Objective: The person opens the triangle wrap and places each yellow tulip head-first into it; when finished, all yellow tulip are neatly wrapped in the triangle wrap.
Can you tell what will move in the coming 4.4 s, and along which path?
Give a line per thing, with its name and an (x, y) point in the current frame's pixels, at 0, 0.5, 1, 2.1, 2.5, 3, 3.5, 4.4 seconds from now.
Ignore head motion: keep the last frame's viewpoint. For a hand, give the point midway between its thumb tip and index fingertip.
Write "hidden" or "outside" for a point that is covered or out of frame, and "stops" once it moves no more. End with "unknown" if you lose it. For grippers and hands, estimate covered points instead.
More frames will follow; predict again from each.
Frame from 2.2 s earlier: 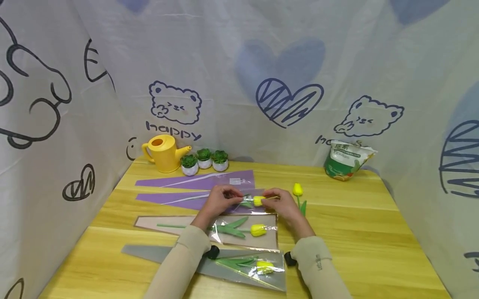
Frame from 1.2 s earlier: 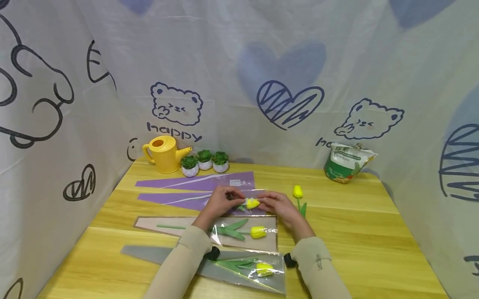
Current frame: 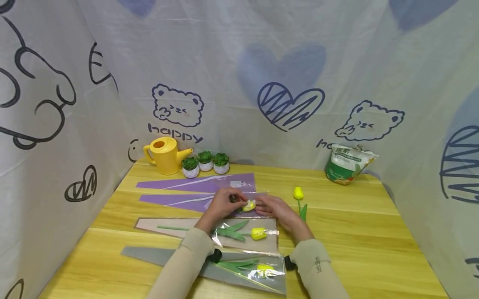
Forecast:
yellow tulip with green stem: (303, 213) (303, 213) (303, 213) (303, 213) (303, 213) (303, 213) (320, 233) (316, 225)
left hand: (245, 200) (246, 200) (246, 203) (247, 205) (248, 206) (250, 206) (252, 207) (235, 183)
right hand: (256, 195) (262, 197) (265, 199) (281, 202) (302, 219) (301, 233) (298, 235) (301, 238)

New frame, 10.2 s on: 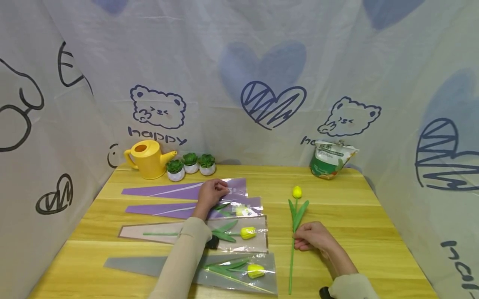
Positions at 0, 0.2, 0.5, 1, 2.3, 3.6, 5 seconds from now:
yellow tulip with green stem: (295, 228) (295, 228) (295, 227) (294, 225) (311, 178) (294, 176) (270, 181)
purple triangular flower wrap: (192, 191) (191, 191) (191, 191) (192, 189) (197, 188) (201, 189) (207, 190)
left hand: (227, 186) (227, 185) (226, 182) (226, 182) (230, 181) (234, 184) (238, 181)
right hand: (289, 232) (289, 232) (289, 232) (289, 230) (298, 183) (275, 179) (256, 184)

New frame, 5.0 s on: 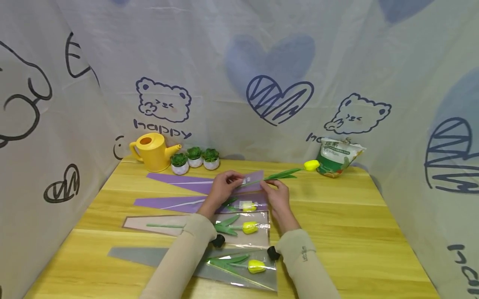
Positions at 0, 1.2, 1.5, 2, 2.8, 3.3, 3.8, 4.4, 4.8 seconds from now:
yellow tulip with green stem: (274, 178) (271, 180) (269, 185) (269, 186) (270, 187) (269, 191) (268, 187) (261, 188) (257, 189)
left hand: (242, 177) (245, 183) (245, 184) (244, 185) (244, 185) (244, 185) (246, 185) (249, 185) (250, 184)
right hand: (259, 180) (257, 183) (257, 186) (276, 178) (289, 183) (290, 187) (289, 182) (281, 184) (274, 185)

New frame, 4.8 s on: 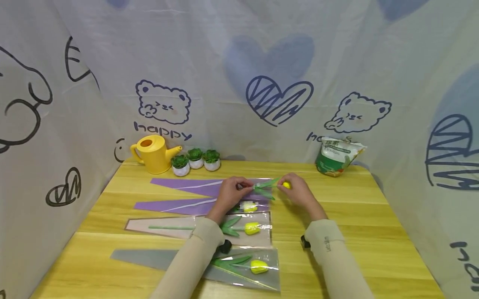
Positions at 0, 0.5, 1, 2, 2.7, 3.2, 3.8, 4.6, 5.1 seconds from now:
yellow tulip with green stem: (258, 189) (257, 189) (256, 187) (256, 187) (253, 186) (252, 186) (250, 187) (245, 185) (238, 186)
left hand: (251, 185) (253, 185) (252, 184) (255, 184) (254, 182) (255, 182) (255, 183) (244, 179) (218, 178)
right hand: (275, 185) (268, 185) (274, 177) (270, 182) (269, 179) (264, 182) (262, 185) (264, 182) (270, 181)

